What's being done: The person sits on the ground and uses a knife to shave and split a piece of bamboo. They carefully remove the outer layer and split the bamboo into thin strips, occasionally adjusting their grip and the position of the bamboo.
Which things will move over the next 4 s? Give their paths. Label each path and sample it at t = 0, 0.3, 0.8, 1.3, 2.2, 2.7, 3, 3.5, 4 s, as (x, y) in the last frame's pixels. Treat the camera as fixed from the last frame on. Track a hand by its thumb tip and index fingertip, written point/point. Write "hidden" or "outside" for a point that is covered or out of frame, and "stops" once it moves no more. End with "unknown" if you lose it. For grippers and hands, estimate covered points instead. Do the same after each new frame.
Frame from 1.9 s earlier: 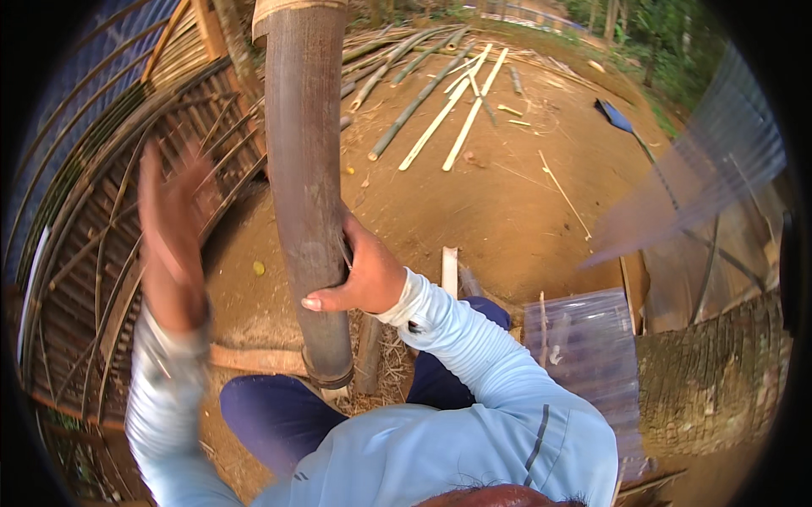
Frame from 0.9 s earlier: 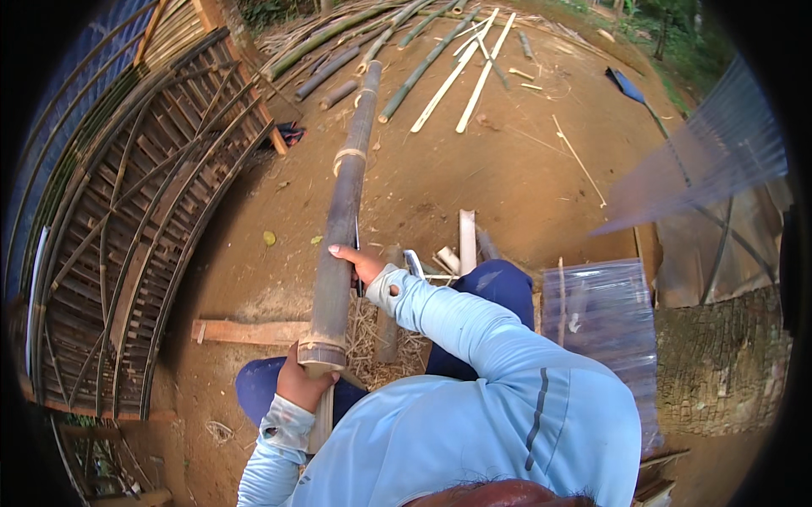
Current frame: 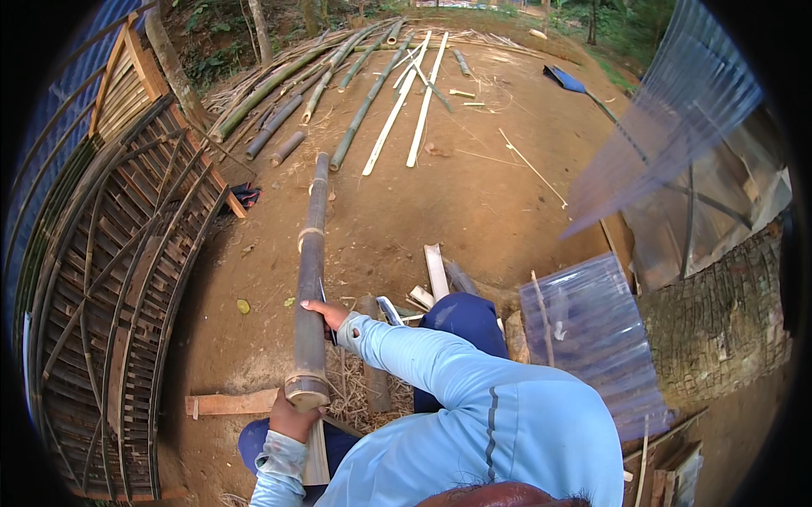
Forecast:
dark bamboo pole with a flat carved end: (311, 292) (305, 287) (291, 296) (296, 364) (289, 397) (318, 394) (340, 394) stops
small pointed knife with a dark handle: (326, 313) (318, 306) hidden hidden (343, 390) (344, 425) (377, 423) stops
left hand: (321, 409)/(296, 386) (317, 404)/(290, 380) (303, 411)/(284, 387) (297, 465)/(296, 437) (295, 459)/(288, 433) (332, 461)/(342, 439) (355, 456)/(372, 434) (355, 440)/(372, 430) (361, 444)/(377, 428)
right hand: (303, 302)/(301, 314) (297, 296)/(294, 309) (288, 297)/(282, 311) (286, 293)/(280, 311) (351, 404)/(348, 397) (353, 429)/(353, 417) (383, 429)/(384, 415) stops

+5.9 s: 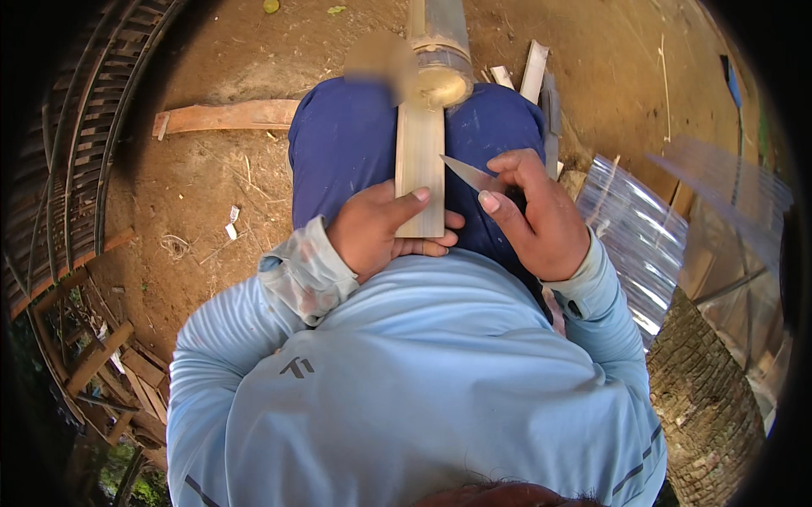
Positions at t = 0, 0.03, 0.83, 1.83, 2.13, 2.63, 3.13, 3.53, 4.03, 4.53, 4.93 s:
dark bamboo pole with a flat carved end: (429, 104) (427, 105) (365, 95) (375, 113) stops
small pointed knife with a dark handle: (482, 180) (482, 181) (430, 169) (397, 179) (401, 180) (409, 191) (413, 192) (411, 182) (412, 193) (409, 188) (407, 169)
left hand: (421, 190)/(442, 193) (423, 193)/(441, 195) (345, 184)/(374, 180) (359, 207)/(405, 198) (363, 207)/(406, 197) (368, 201)/(409, 182) (370, 201)/(405, 183) (374, 203)/(404, 183) (372, 198)/(403, 179) stops
right hand: (486, 196)/(499, 167) (488, 199)/(501, 170) (443, 195)/(444, 161) (412, 184)/(437, 185) (416, 188)/(436, 183) (419, 196)/(444, 186) (421, 197)/(445, 188) (424, 188)/(450, 182) (421, 198)/(452, 201) (415, 196)/(447, 193) (416, 177)/(443, 173)

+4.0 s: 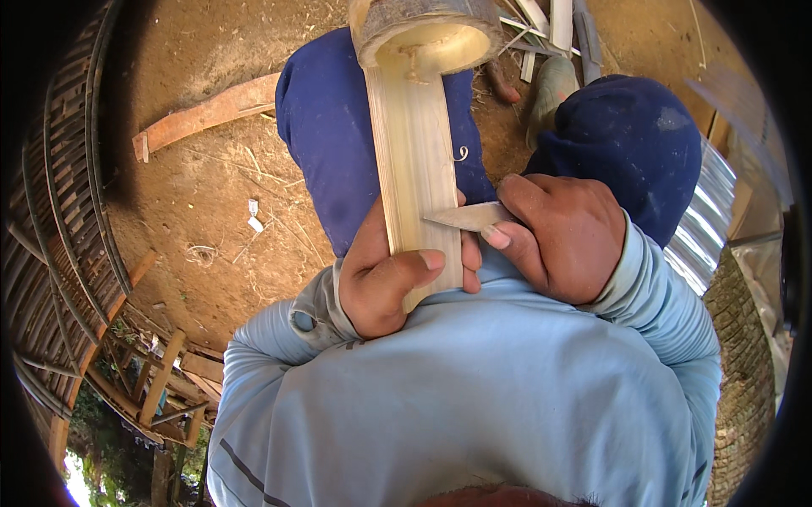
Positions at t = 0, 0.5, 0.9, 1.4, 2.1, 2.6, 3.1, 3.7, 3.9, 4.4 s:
dark bamboo pole with a flat carved end: (411, 114) (409, 115) (411, 111) (410, 106) (397, 113) (402, 107) (402, 104) (404, 106) (402, 105) (390, 110)
small pointed knife with a dark handle: (475, 217) (468, 205) (461, 175) (448, 110) (462, 197) (464, 200) (454, 166) (434, 100) (429, 81) (449, 182)
left hand: (432, 254)/(461, 200) (425, 254)/(457, 199) (426, 252)/(460, 192) (425, 257)/(452, 192) (410, 257)/(455, 197) (416, 257)/(456, 202) (416, 256)/(456, 191) (416, 255)/(448, 190) (415, 256)/(448, 190) (399, 256)/(449, 200)
right hand: (489, 231)/(524, 219) (480, 222)/(515, 204) (475, 190)/(506, 174) (459, 123)/(498, 124) (477, 212)/(515, 208) (477, 216)/(516, 207) (466, 183)/(502, 176) (445, 120)/(485, 120) (441, 97)/(477, 99) (467, 193)/(502, 197)

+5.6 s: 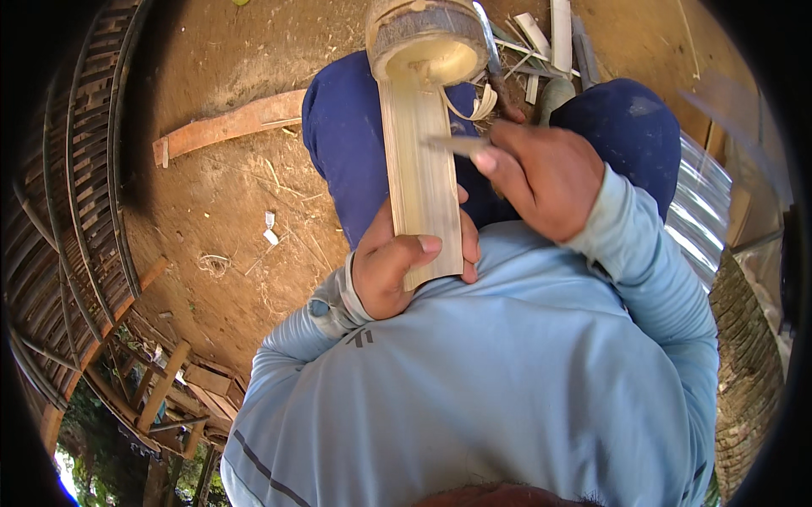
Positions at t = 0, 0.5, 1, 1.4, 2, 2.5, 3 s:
small pointed knife with a dark handle: (464, 146) (479, 200) (469, 166) (476, 196) (461, 174) (451, 149) (444, 96)
left hand: (427, 242)/(460, 193) (431, 241)/(473, 209) (435, 243)/(464, 193) (430, 244)/(473, 206) (434, 241)/(467, 191) (432, 239)/(458, 191) (431, 238)/(457, 191)
right hand: (478, 154)/(510, 165) (491, 214)/(523, 210) (481, 183)/(512, 180) (486, 208)/(517, 209) (468, 189)/(504, 185) (458, 155)/(490, 156) (445, 111)/(479, 118)

